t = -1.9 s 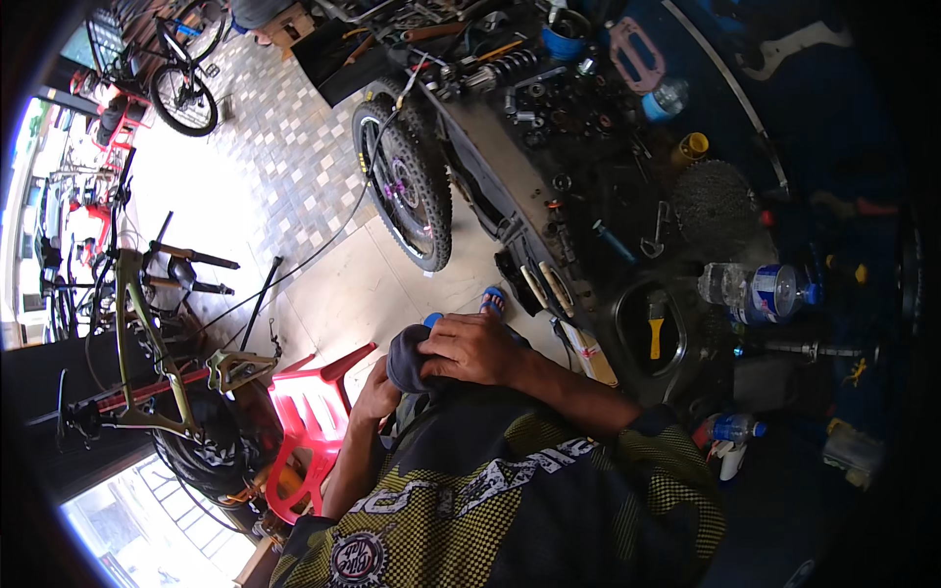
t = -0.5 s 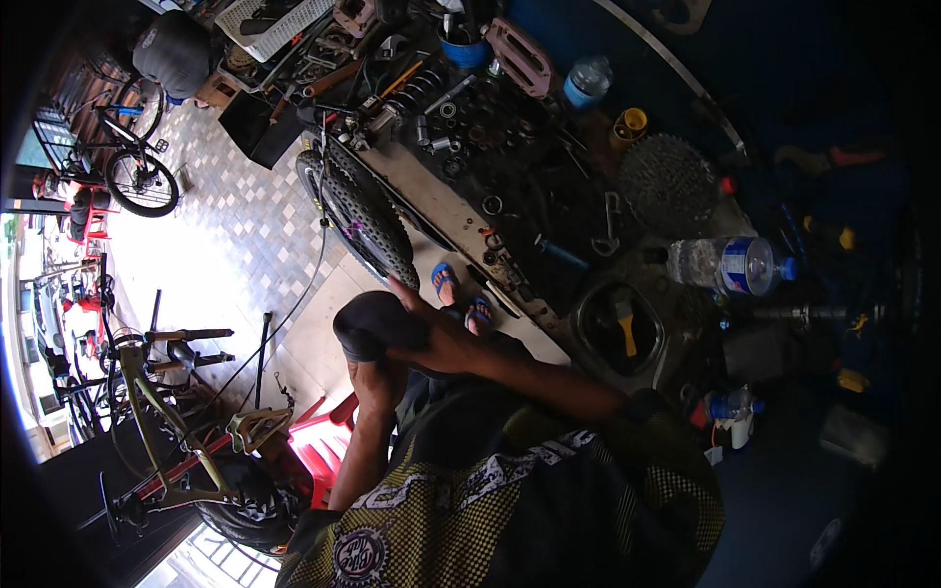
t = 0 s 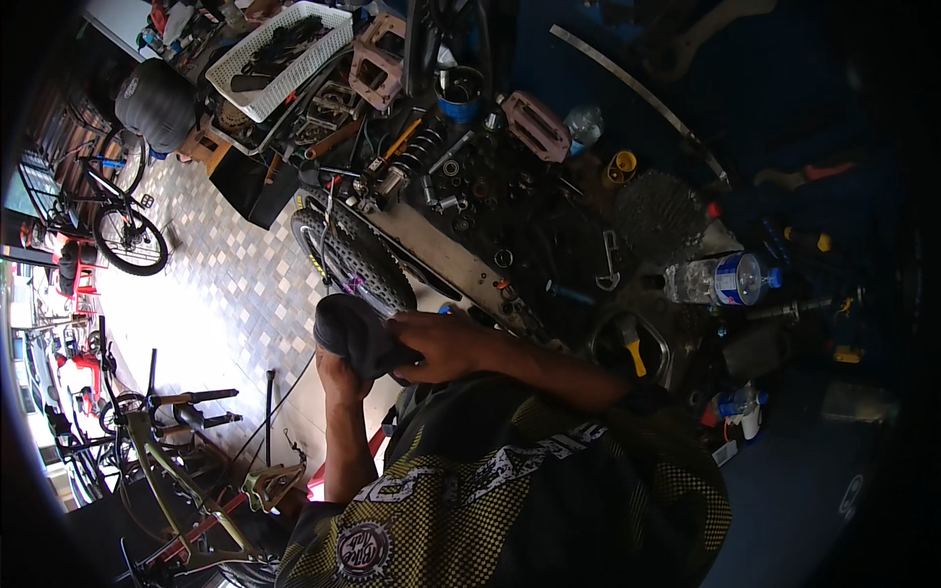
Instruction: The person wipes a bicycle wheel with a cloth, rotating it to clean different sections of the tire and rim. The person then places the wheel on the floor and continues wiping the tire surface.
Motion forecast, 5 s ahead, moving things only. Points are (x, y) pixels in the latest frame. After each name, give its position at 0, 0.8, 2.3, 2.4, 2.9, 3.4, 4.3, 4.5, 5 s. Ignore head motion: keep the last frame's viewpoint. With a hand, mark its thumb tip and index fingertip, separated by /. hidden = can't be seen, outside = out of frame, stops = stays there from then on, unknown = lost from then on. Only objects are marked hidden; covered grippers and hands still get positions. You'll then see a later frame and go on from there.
dark grey cloth: (357, 334) (409, 296) (329, 290) (266, 290) (302, 293) (343, 299) (368, 309) stops
left hand: (330, 326)/(345, 304) (405, 296)/(417, 309) (263, 313)/(293, 265) (195, 314)/(218, 266) (351, 281)/(345, 261) (361, 296)/(352, 275) (400, 306)/(390, 291) (410, 304)/(402, 289) (403, 303)/(399, 284)
right hand: (400, 374)/(372, 327) (417, 304)/(421, 289) (551, 230)/(555, 228) (564, 232)/(567, 230) (565, 242)/(569, 240) (559, 255)/(562, 255) (535, 242)/(532, 230) (521, 254)/(504, 236) (496, 210)/(495, 195)

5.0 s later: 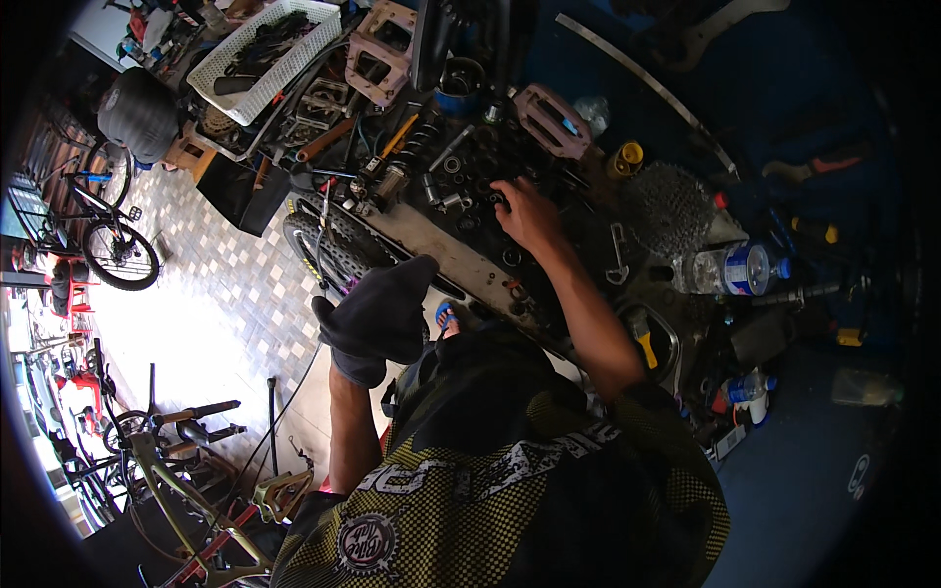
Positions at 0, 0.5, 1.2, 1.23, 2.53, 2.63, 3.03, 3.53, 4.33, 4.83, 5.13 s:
dark grey cloth: (376, 318) (374, 318) (370, 317) (371, 314) (384, 313) (385, 312) (392, 307) (391, 309) (390, 304) stops
left hand: (413, 311)/(407, 291) (404, 306)/(398, 302) (398, 311)/(391, 305) (397, 309)/(392, 303) (423, 306)/(425, 275) (424, 308)/(428, 276) (428, 303)/(438, 271) (430, 305)/(441, 277) (422, 302)/(423, 280) (424, 300)/(425, 274) (438, 299)/(444, 275)
right hand: (500, 206)/(499, 190) (503, 211)/(510, 196) (558, 182)/(562, 168) (560, 180)/(564, 167) (559, 194)/(567, 177) (602, 193)/(620, 177) (669, 226)/(706, 213) (676, 223)/(722, 214) (666, 228)/(703, 207) (663, 226)/(698, 202) (665, 224)/(700, 198)

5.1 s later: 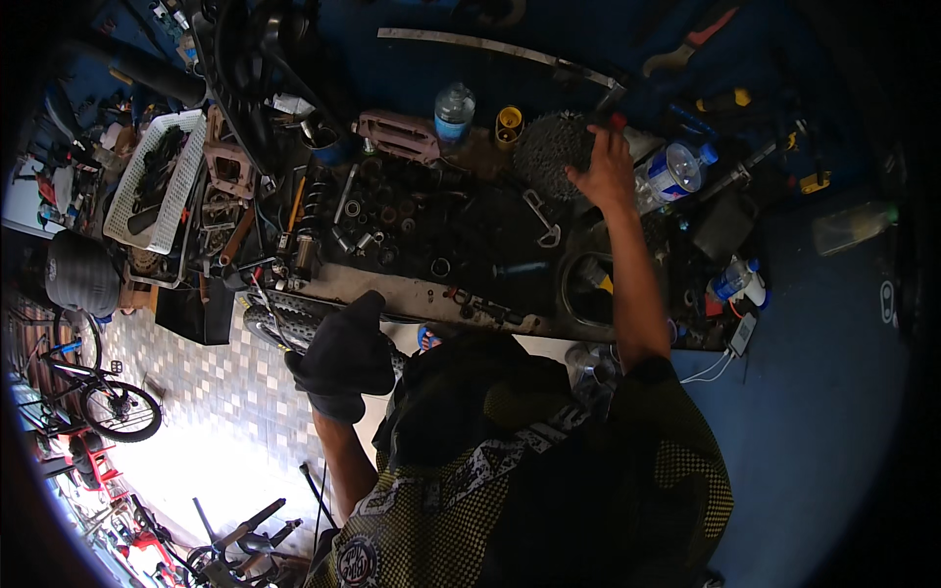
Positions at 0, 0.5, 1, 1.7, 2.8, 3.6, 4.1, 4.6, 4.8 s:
dark grey cloth: (346, 356) (349, 356) (362, 381) (452, 441) (488, 403) (485, 397) (481, 406) (484, 410) (494, 407)
oval metal pan with yellow brush: (593, 287) (593, 287) (593, 287) (593, 287) (625, 294) (622, 310) (586, 302) stops
left hand: (383, 338)/(377, 316) (383, 342)/(384, 316) (391, 368)/(382, 338) (464, 436)/(446, 410) (508, 399)/(491, 376) (513, 399)/(502, 371) (518, 394)/(496, 368) (477, 417)/(488, 371) (516, 406)/(500, 369)
right hand: (573, 167)/(595, 126) (577, 171)/(596, 133) (511, 313)/(516, 298) (492, 322)/(499, 305) (631, 310)/(641, 293) (649, 326)/(655, 313) (625, 312)/(628, 299) (629, 304)/(634, 290) (628, 299)/(632, 283)

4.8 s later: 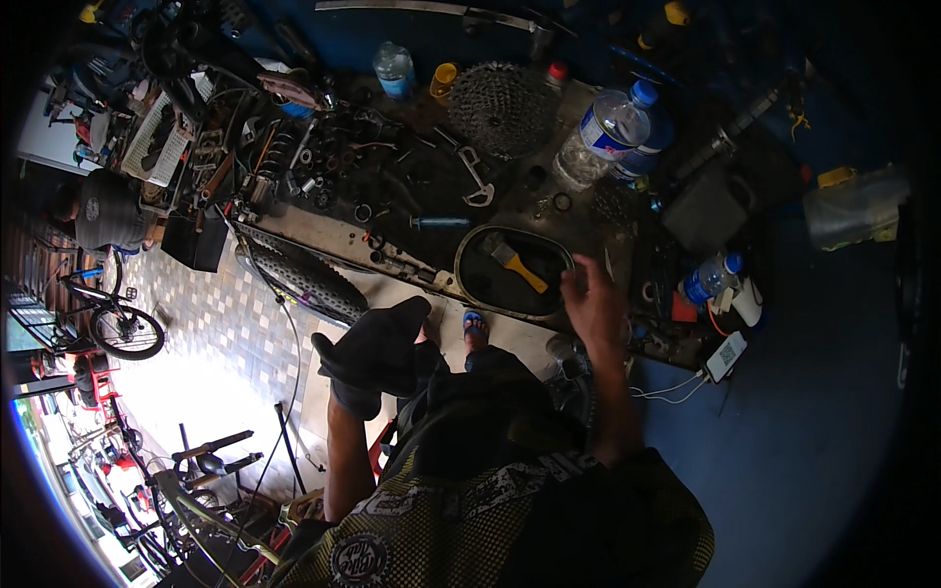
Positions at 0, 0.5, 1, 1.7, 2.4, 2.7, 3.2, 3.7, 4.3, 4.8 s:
dark grey cloth: (373, 353) (370, 355) (350, 364) (333, 373) (295, 384) (292, 398) (278, 401) (274, 418) (271, 429) (269, 408)
left hand: (377, 351)/(404, 322) (403, 339)/(379, 307) (373, 352)/(349, 325) (366, 381)/(352, 358) (310, 372)/(285, 352) (302, 386)/(274, 370) (301, 393)/(269, 375) (285, 411)/(253, 396) (274, 417)/(262, 405) (266, 408)/(240, 384)
right hand: (563, 278)/(573, 261) (407, 364)/(387, 335) (403, 353)/(377, 329) (335, 374)/(334, 344) (286, 446)/(250, 375) (278, 450)/(256, 392) (270, 418)/(269, 398) (283, 475)/(245, 418) (272, 456)/(267, 430) (273, 403)/(262, 388)

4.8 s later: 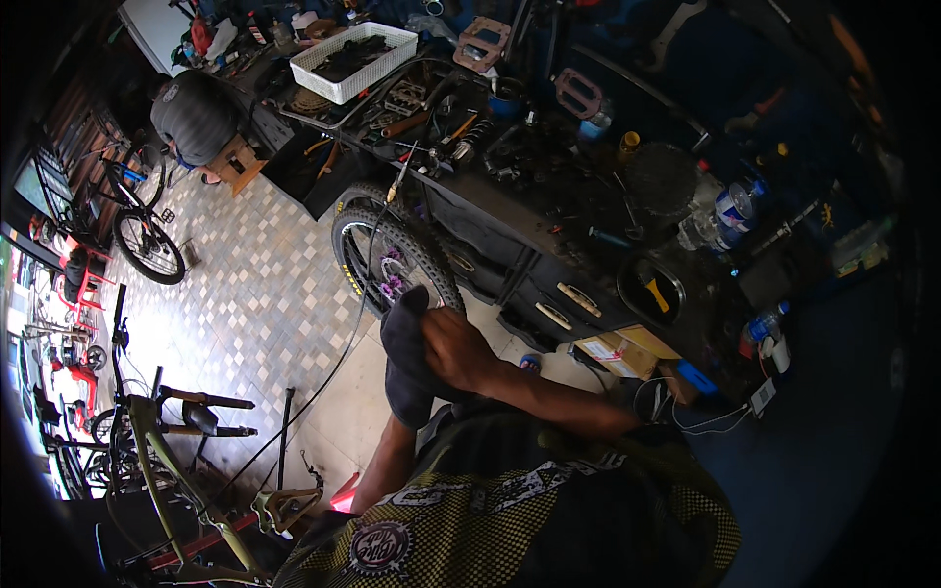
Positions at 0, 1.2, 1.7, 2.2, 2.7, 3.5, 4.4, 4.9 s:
dark grey cloth: (409, 353) (514, 314) (502, 324) (495, 282) (470, 232) (434, 86) stops
air blow gun with hose: (398, 178) (398, 178) (398, 178) (400, 182) (409, 185) (363, 167) (360, 156) (353, 161)
left hand: (438, 342)/(417, 305) (523, 299)/(525, 310) (500, 288)/(501, 311) (414, 206)/(400, 198) (404, 195)/(399, 192) (364, 181)/(360, 177) (360, 172)/(356, 164) (412, 263)/(402, 246)
right hand: (427, 345)/(423, 324) (524, 310)/(528, 290) (524, 314)/(523, 285) (479, 264)/(473, 255) (459, 199)/(461, 176) (449, 181)/(458, 157) (465, 242)/(472, 228) (463, 265)/(469, 248)

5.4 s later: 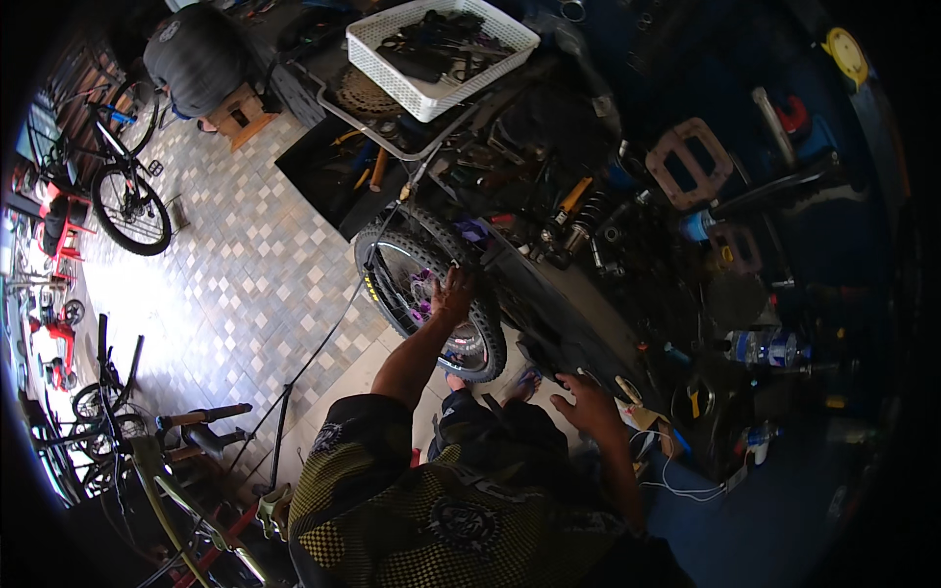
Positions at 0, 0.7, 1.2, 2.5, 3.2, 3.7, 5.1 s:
bicycle wheel with purple hub: (426, 306) (412, 326) (394, 338) (429, 371) (468, 387) (468, 387) (436, 375)
coil spring shock absorber: (579, 222) (579, 222) (574, 224) (648, 359) (641, 387) (642, 389) (589, 227)
L-shaped metal socket wrench: (609, 225) (609, 225) (609, 225) (609, 225) (611, 218) (624, 213) (623, 211)
left hand: (461, 309)/(474, 275) (436, 326)/(421, 295) (396, 363)/(353, 343) (441, 407)/(408, 388) (571, 240)/(572, 236) (592, 230)/(592, 227) (446, 385)/(431, 362)
right hand: (553, 400)/(561, 376) (567, 354)/(575, 334) (553, 234)/(549, 249) (637, 402)/(628, 395) (630, 429)/(622, 419) (632, 431)/(622, 427) (567, 249)/(557, 261)

